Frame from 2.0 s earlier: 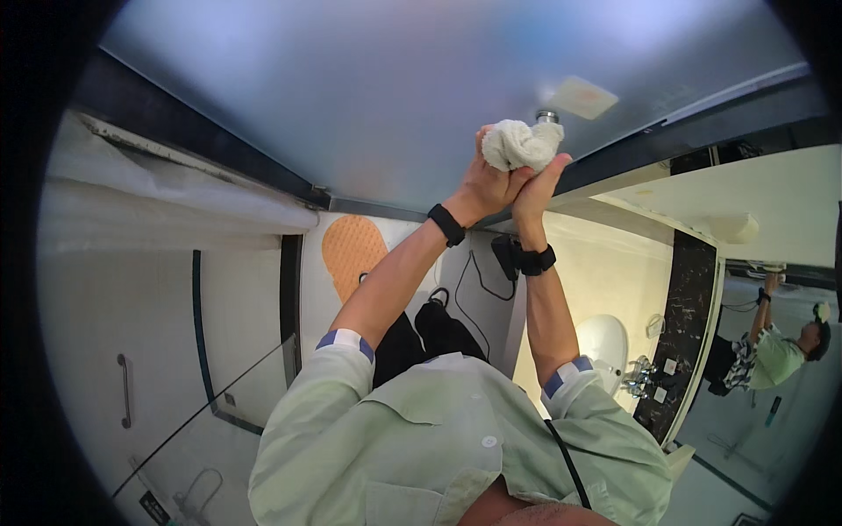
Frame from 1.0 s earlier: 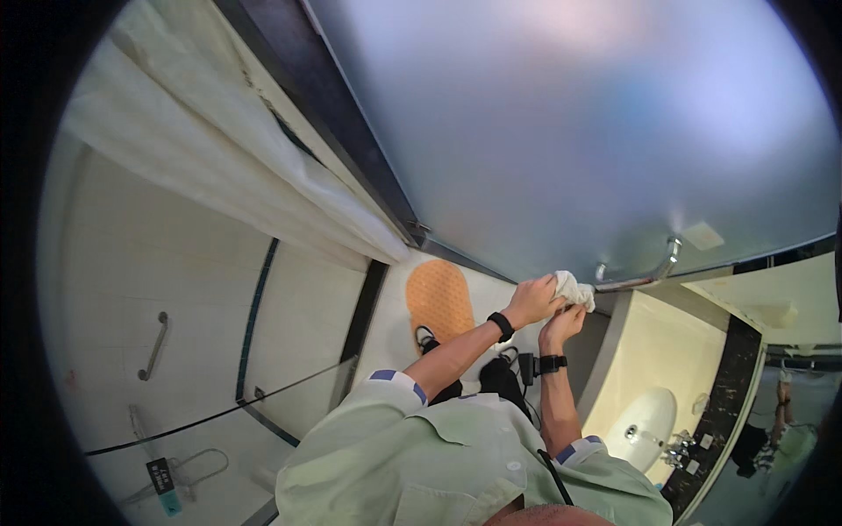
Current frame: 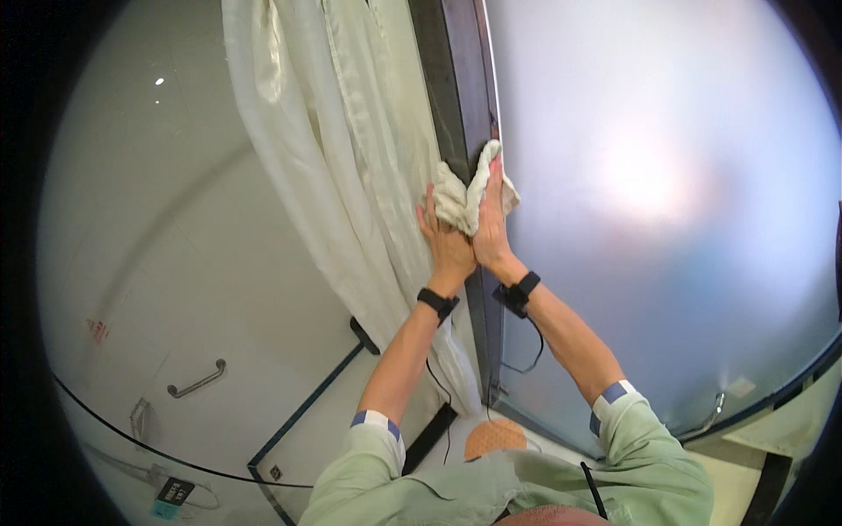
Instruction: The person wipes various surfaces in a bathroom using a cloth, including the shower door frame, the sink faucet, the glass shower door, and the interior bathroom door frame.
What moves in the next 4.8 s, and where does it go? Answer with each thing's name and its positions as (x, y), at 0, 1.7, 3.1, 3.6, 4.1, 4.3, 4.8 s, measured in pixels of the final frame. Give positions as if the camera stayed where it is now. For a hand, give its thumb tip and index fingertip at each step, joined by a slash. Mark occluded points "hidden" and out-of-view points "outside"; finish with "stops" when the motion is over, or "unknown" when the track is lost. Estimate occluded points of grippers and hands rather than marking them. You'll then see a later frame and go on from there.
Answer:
white cleaning cloth: (474, 195) hidden (523, 265) (541, 326) (574, 360) (580, 366) (568, 361)
left hand: (477, 217)/(465, 188) outside (523, 289)/(516, 254) (541, 343)/(536, 319) (572, 373)/(568, 354) (577, 378)/(574, 361) (570, 375)/(566, 359)
right hand: (482, 193)/(496, 157) outside (516, 274)/(548, 230) (530, 334)/(561, 299) (568, 365)/(594, 337) (574, 372)/(599, 346) (561, 368)/(585, 342)

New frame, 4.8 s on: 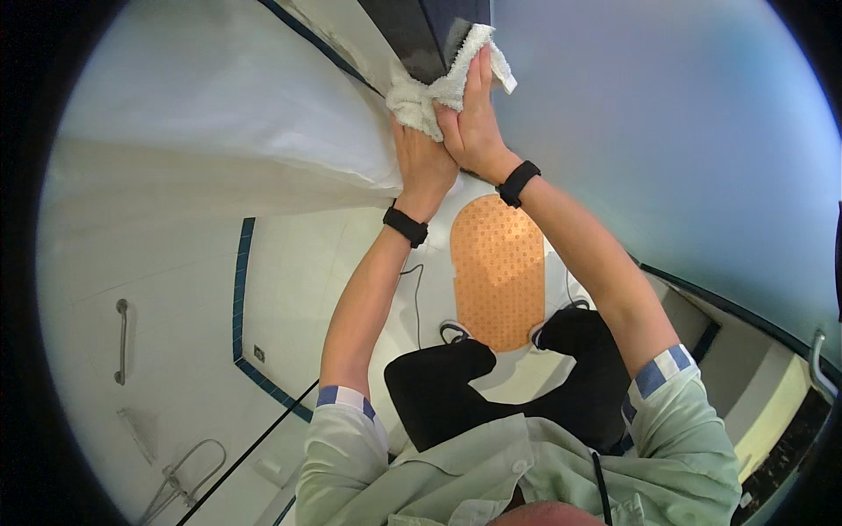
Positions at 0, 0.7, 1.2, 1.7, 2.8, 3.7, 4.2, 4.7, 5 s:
white cleaning cloth: (447, 89) (427, 107) (434, 122) (430, 135) (496, 145) hidden hidden hidden hidden
left hand: (463, 117)/(446, 85) (451, 132)/(429, 114) (449, 140)/(426, 122) (453, 159)/(440, 142) (480, 160)/(458, 134) unknown
right hand: (435, 105)/(473, 45) (416, 125)/(435, 80) (431, 133)/(450, 100) (434, 138)/(452, 110) (529, 110)/(518, 129) unknown

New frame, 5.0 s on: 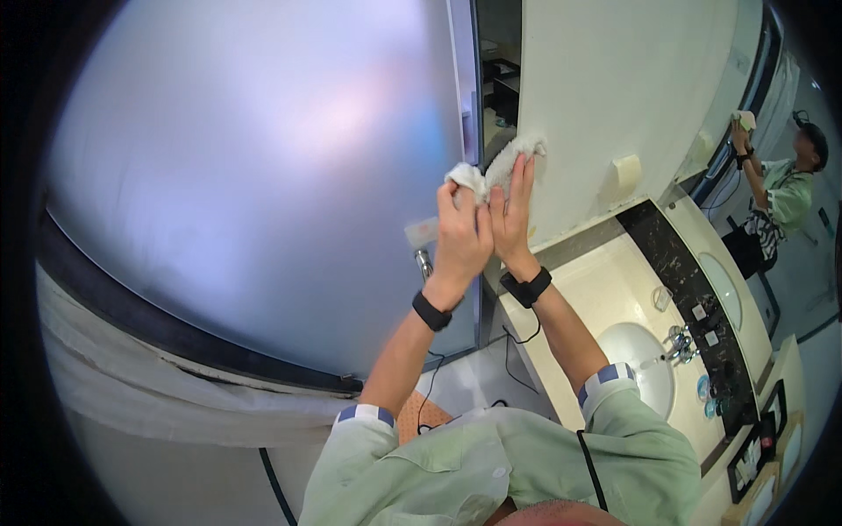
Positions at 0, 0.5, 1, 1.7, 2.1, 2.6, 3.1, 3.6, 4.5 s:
white cleaning cloth: (495, 171) (508, 113) outside hidden hidden hidden hidden outside (480, 166)
left hand: (476, 197)/(469, 176) (479, 150)/(478, 132) outside unknown
right hand: (493, 187)/(516, 155) (488, 138)/(522, 98) outside unknown

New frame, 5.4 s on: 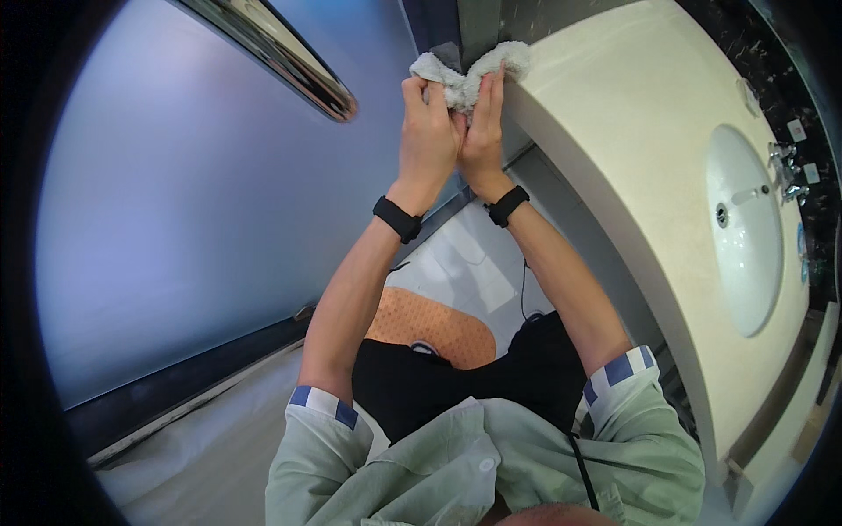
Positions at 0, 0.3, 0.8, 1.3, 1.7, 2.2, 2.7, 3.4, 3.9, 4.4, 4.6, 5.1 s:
white cleaning cloth: (466, 79) (470, 118) (472, 168) (476, 174) (472, 189) (465, 224) (480, 211) (653, 191) (701, 123) (690, 118) (689, 117) (690, 103)
chrome faucet lever handle: (793, 195) (793, 195) (793, 195) (793, 195) (793, 195) (793, 195) (793, 195) (793, 195) (793, 195) (746, 77) (745, 83) (736, 90)
left hand: (456, 109)/(442, 74) (459, 138)/(453, 112) (468, 179)/(465, 167) (481, 184)/(473, 173) (473, 196)/(469, 187) (463, 226)/(452, 222) (471, 206)/(462, 211) (636, 152)/(623, 134) (692, 98)/(680, 103) (686, 108)/(685, 114) (689, 105)/(687, 112) (691, 92)/(690, 99)
right hand: (455, 107)/(485, 68) (464, 137)/(481, 112) (467, 180)/(484, 162) (462, 192)/(487, 171) (467, 198)/(474, 184) (469, 221)/(471, 206) (487, 197)/(480, 202) (677, 214)/(662, 220) (720, 135)/(716, 136) (728, 87)/(728, 99) (733, 91)/(733, 100) (700, 115)/(700, 110)

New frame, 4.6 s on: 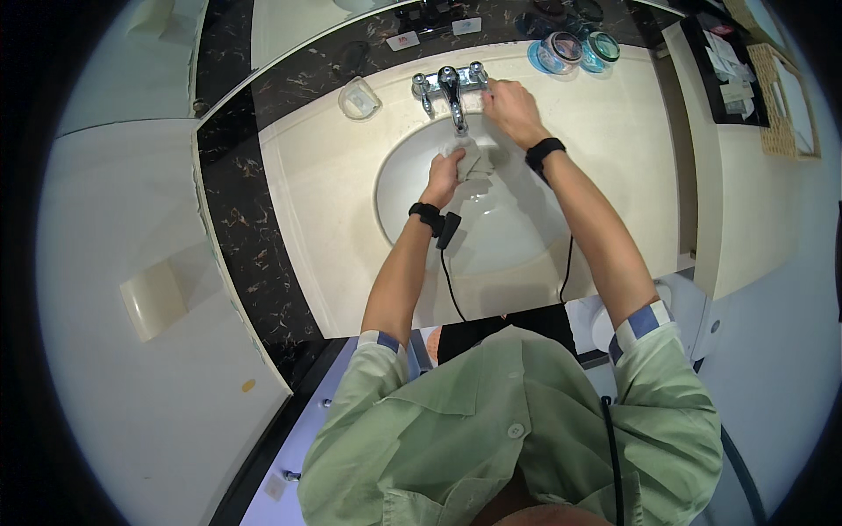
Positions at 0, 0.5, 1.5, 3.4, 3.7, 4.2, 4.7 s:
white cleaning cloth: (472, 162) (461, 151) (483, 139) (473, 160) (483, 160) (463, 144) (417, 145)
left hand: (461, 153)/(467, 154) (451, 146)/(457, 142) (449, 137)/(448, 144) (434, 137)/(441, 152) (445, 143)/(452, 147) (421, 139)/(414, 143) (408, 155)/(395, 147)
right hand: (482, 94)/(491, 95) (479, 147)/(475, 130) (510, 145)/(516, 146) (506, 138)/(502, 151) (511, 143)/(504, 139) (501, 151)/(509, 131) (463, 145)/(461, 132)

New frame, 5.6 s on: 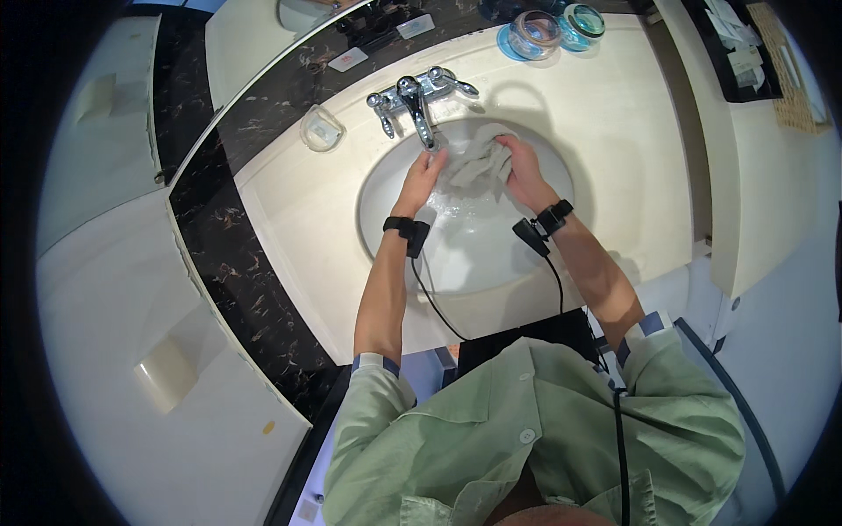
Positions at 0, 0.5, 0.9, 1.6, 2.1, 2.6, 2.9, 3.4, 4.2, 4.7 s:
white cleaning cloth: (478, 158) (457, 154) (441, 171) (464, 149) (441, 164) (458, 152) (443, 169) (446, 193) (477, 203) (480, 235)
chrome faucet lever handle: (460, 85) (460, 85) (460, 85) (460, 85) (460, 85) (460, 85) (456, 89) (443, 95) stops
left hand: (450, 161)/(437, 162) (425, 161)/(419, 156) (429, 154)/(437, 166) (441, 158)/(436, 159) (450, 154)/(439, 164) (445, 150)/(446, 153) (436, 157)/(433, 154) (437, 185)/(443, 185) (470, 211)/(465, 186) (452, 230)/(466, 207)
right hand: (500, 139)/(487, 129) (491, 134)/(483, 134) (444, 140)/(428, 155) (486, 142)/(484, 142) (444, 149)/(434, 159) (485, 140)/(490, 128) (473, 109)/(466, 87) (453, 196)/(444, 160) (488, 206)/(470, 172) (479, 200)/(437, 238)

